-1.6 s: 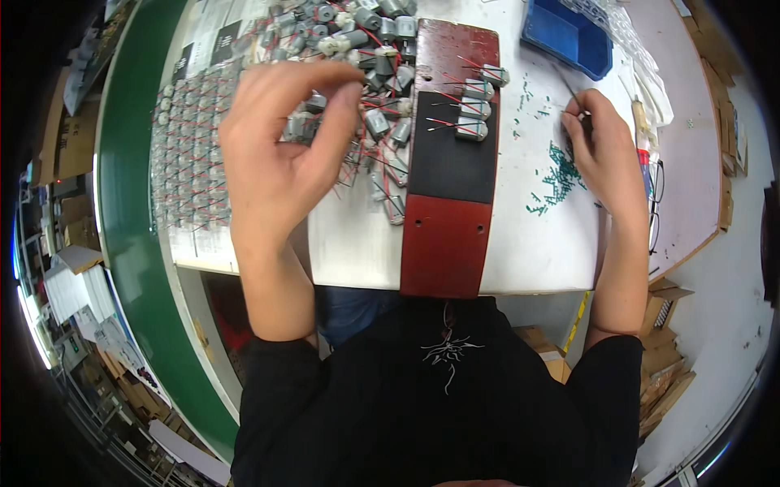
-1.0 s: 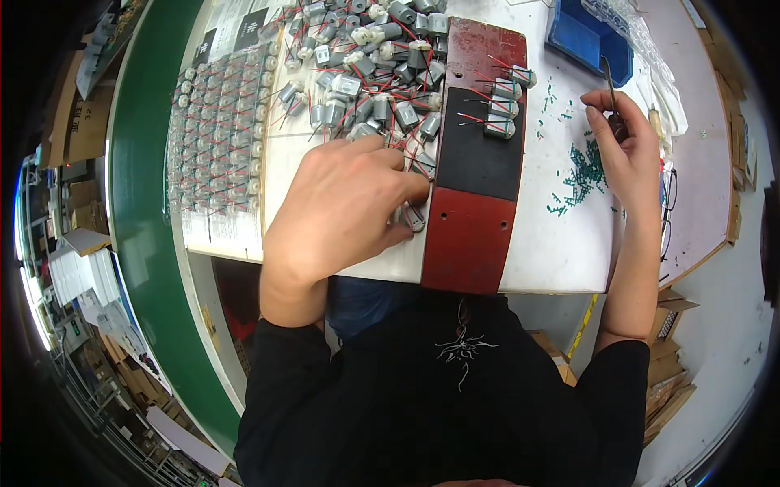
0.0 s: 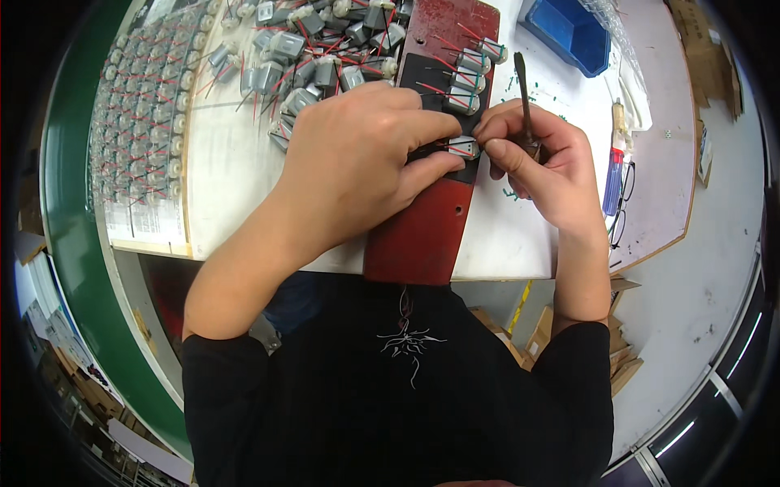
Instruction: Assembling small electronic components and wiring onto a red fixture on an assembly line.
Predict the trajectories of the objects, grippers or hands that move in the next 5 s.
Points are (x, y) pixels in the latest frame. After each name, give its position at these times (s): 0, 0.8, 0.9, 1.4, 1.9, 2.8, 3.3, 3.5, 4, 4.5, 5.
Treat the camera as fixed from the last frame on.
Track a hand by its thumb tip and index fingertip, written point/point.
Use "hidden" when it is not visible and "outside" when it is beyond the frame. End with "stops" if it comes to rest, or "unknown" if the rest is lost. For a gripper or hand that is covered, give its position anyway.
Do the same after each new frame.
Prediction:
flat-head screwdriver with dark handle: (526, 116) (528, 111) (528, 111) (528, 113) (504, 149) hidden hidden hidden (541, 79) (575, 83) (599, 85)
small grey motor with wires: (462, 147) (460, 148) (460, 148) (462, 148) (467, 147) (467, 148) (468, 148) (460, 146) (465, 121) stops
small grey motor with wires: hidden hidden hidden hidden hidden hidden hidden hidden hidden (362, 145) (374, 171)
left hand: (446, 158)/(447, 128) (453, 159)/(452, 131) (453, 160)/(450, 131) (464, 161)/(459, 131) (460, 157)/(450, 134) (464, 158)/(470, 131) (458, 160)/(466, 133) (450, 156)/(460, 123) (391, 112)/(396, 73) (342, 162)/(369, 121) (370, 173)/(380, 144)
right hand: (487, 144)/(483, 132) (481, 145)/(486, 132) (480, 146)/(487, 131) (475, 146)/(483, 130) (495, 145)/(522, 167) (478, 140)/(518, 163) (487, 149)/(513, 161) (539, 129)/(555, 142) (533, 99)/(539, 91) (551, 87)/(549, 78) (559, 90)/(555, 81)

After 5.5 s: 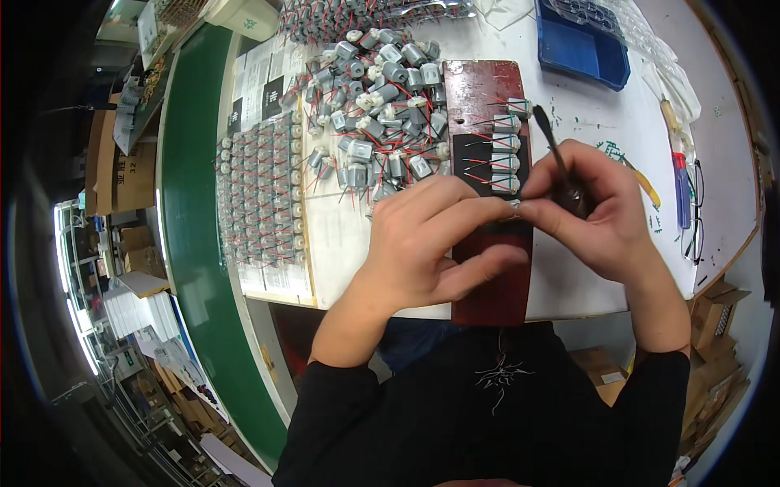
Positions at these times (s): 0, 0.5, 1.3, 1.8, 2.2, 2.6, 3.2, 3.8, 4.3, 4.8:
flat-head screwdriver with dark handle: (559, 164) (551, 173) (542, 174) (541, 179) (541, 176) (539, 175) (571, 173) (539, 166) (555, 165) (531, 208)
left hand: (493, 230)/(495, 207) (497, 229)/(498, 219) (503, 230)/(495, 206) (506, 229)/(498, 204) (508, 227)/(498, 202) (512, 226)/(504, 196) (514, 224)/(513, 199) (511, 228)/(502, 192) (513, 225)/(517, 196) (511, 222)/(517, 195)
right hand: (522, 217)/(534, 194) (508, 233)/(516, 207) (528, 213)/(535, 204) (530, 212)/(534, 202) (532, 207)/(534, 198) (532, 206)/(537, 198) (544, 212)/(549, 200) (523, 211)/(534, 199) (529, 211)/(544, 200) (540, 203)/(581, 206)

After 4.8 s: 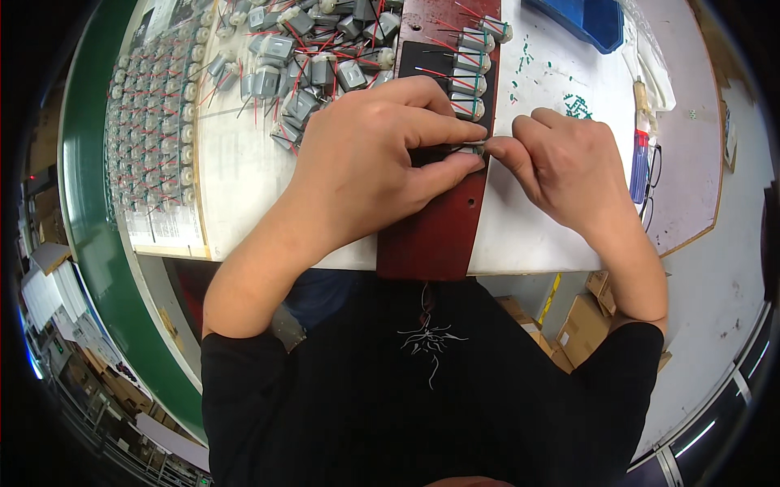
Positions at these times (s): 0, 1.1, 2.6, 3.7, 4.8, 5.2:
flat-head screwdriver with dark handle: (480, 147) hidden (538, 96) (517, 147) (599, 103) (612, 60)
small grey motor with wires: (469, 150) (471, 149) (458, 145) (455, 129) stops
small grey motor with wires: hidden hidden hidden (318, 168) (378, 187) (414, 178)
left hand: (459, 158)/(472, 127) (458, 160)/(470, 131) (419, 156)/(434, 131) (317, 178)/(316, 143) (363, 195)/(373, 166) (449, 191)/(460, 166)
right hand: (494, 143)/(540, 156) (489, 152)/(533, 164) (521, 106)/(541, 98) (528, 165)/(534, 155) (568, 100)/(568, 86) (561, 68)/(556, 53)

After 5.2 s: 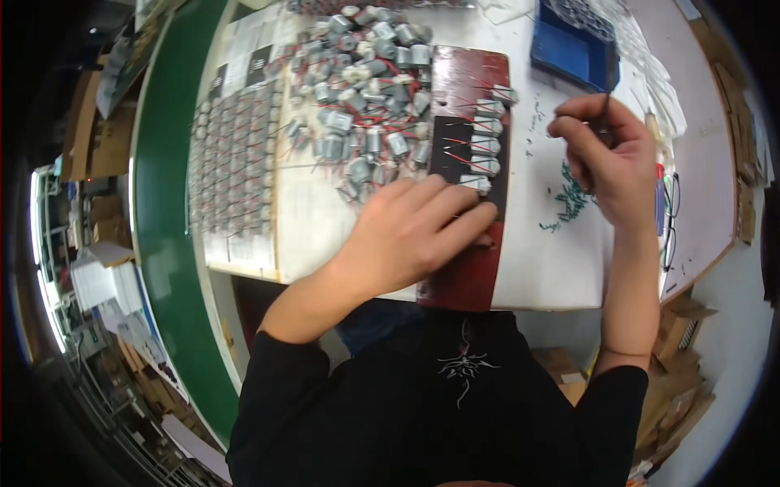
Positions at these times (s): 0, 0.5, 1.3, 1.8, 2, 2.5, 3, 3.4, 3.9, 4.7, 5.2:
flat-head screwdriver with dark handle: (606, 103) (582, 133) (538, 173) (549, 184) (556, 182) (551, 160) (532, 176) (543, 173) (553, 178) (540, 171) (547, 172)
small grey motor with wires: (449, 225) (481, 218) (492, 211) (491, 211) (490, 211) (489, 210) (491, 212) (493, 204) (493, 209) (498, 205) (501, 202)
right hand: (564, 121)/(559, 108) (534, 164)/(530, 148) (503, 208)/(506, 200) (504, 212)/(506, 207) (502, 215)/(501, 207) (517, 195)/(515, 190) (506, 205)/(506, 193) (509, 201)/(510, 191) (502, 216)/(503, 203) (518, 205)/(520, 196) (522, 208)/(523, 192)

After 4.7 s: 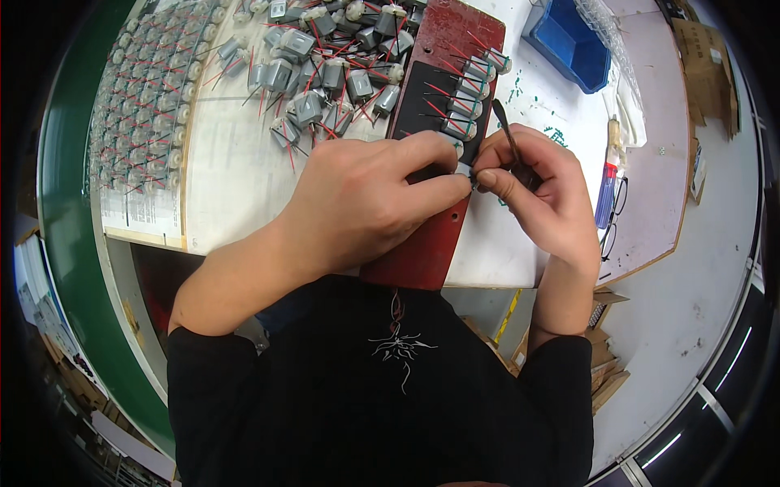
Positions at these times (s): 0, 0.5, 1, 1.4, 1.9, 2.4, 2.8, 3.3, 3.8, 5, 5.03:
flat-head screwdriver with dark handle: (513, 146) (518, 148) (519, 145) (511, 143) (512, 141) (521, 140) (510, 141) (510, 140) (515, 140) (481, 175) (480, 176)
left hand: (436, 193)/(455, 184) (441, 190)/(453, 179) (446, 184)/(451, 174) (448, 188)/(452, 175) (448, 187)/(452, 164) (452, 189)/(460, 165) (450, 187)/(457, 165) (446, 175)/(454, 160) (458, 182)/(457, 158) (456, 186)/(466, 160) (456, 186)/(466, 160)
right hand: (482, 177)/(486, 167) (483, 180)/(488, 164) (481, 171)/(487, 163) (480, 167)/(488, 160) (482, 166)/(486, 159) (485, 168)/(484, 156) (481, 167)/(484, 154) (477, 166)/(485, 157) (475, 167)/(485, 158) (483, 167)/(514, 174) (483, 167)/(514, 174)

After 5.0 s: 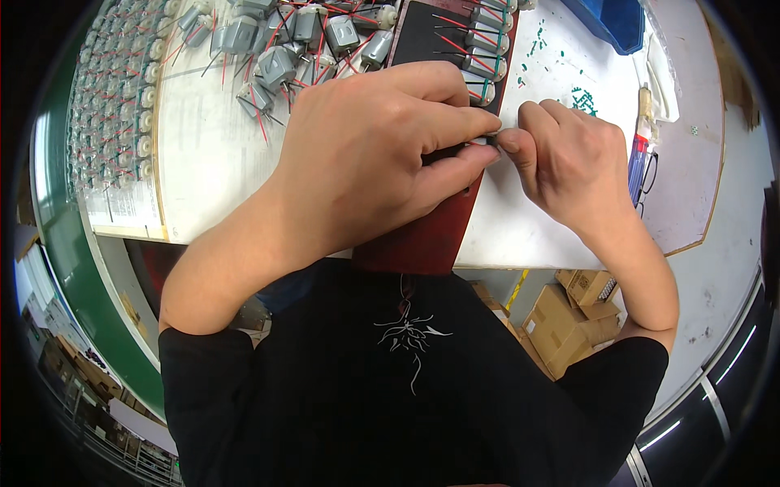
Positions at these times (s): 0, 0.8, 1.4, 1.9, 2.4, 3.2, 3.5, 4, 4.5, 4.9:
flat-head screwdriver with dark handle: (497, 140) (487, 133) (490, 146) (491, 143) (530, 148) (596, 101) (611, 108) (606, 99) (602, 106) (592, 100)
small grey motor with wires: (484, 141) (483, 136) (483, 140) (477, 142) (465, 105) stops
small grey motor with wires: hidden hidden hidden hidden hidden hidden (310, 82) (444, 142) (449, 163) (453, 178)
left hand: (468, 153)/(481, 122) (468, 152)/(484, 122) (464, 155)/(478, 120) (457, 153)/(477, 120) (441, 118)/(438, 88) (263, 97)/(286, 55) (286, 97)/(318, 46) (431, 164)/(455, 129) (420, 209)/(458, 191) (444, 225)/(455, 199)
right hand: (500, 130)/(537, 139) (499, 137)/(535, 153) (498, 143)/(534, 168) (514, 139)/(544, 155) (522, 182)/(539, 163) (571, 106)/(572, 94) (575, 105)/(578, 93) (551, 103)/(550, 95) (545, 115)/(543, 100) (538, 116)/(533, 104)

